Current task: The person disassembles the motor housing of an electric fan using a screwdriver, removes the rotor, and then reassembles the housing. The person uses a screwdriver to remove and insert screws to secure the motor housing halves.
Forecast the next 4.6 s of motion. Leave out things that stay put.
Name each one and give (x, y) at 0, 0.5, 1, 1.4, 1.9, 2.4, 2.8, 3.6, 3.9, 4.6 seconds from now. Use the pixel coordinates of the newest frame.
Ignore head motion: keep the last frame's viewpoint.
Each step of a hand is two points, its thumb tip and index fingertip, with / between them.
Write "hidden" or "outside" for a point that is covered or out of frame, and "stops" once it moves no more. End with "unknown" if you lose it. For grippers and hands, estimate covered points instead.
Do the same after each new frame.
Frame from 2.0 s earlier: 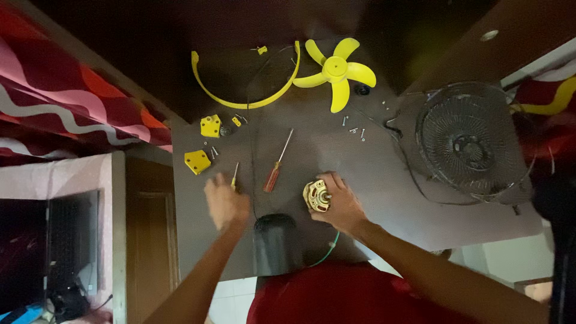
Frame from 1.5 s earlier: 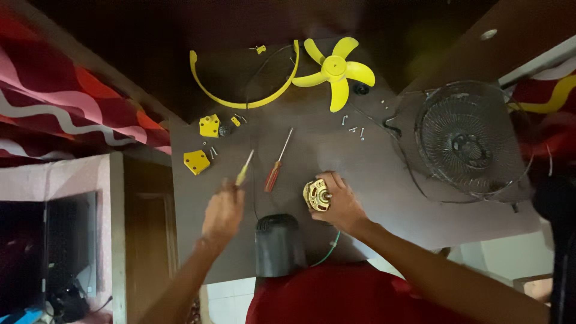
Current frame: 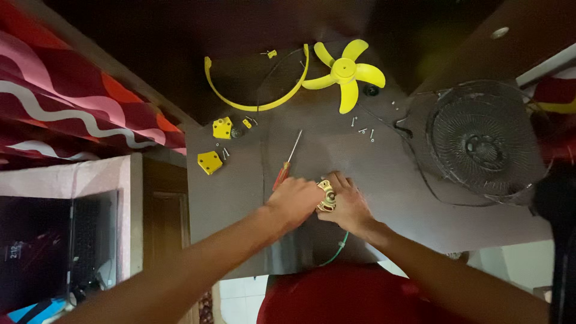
left hand: (305, 203)/(307, 203) (304, 202)/(305, 201) (312, 198)/(306, 203) (324, 200)/(321, 199) (312, 215)/(315, 213) (314, 214)/(318, 211) (312, 196)/(306, 190) (320, 204)/(318, 197) (318, 207)/(321, 199) (316, 212)/(318, 203)

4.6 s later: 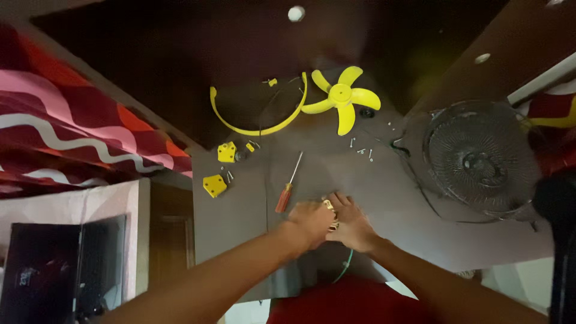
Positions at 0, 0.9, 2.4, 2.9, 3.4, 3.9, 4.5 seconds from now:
left hand: (318, 233)/(320, 224) (320, 214)/(318, 213) (313, 213)/(312, 218) (319, 210)/(314, 207) (320, 215)/(316, 215) (316, 209)/(313, 213) (322, 215)/(320, 211)

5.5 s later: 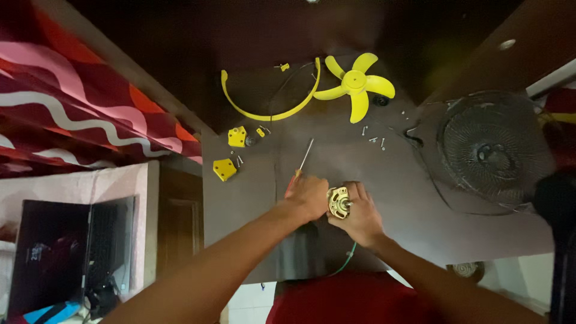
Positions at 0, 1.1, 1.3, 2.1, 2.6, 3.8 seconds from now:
left hand: (326, 201)/(318, 198) (319, 201)/(320, 206) (320, 201)/(320, 205) (326, 192)/(321, 197) (332, 184)/(327, 188) (339, 185)/(330, 187)

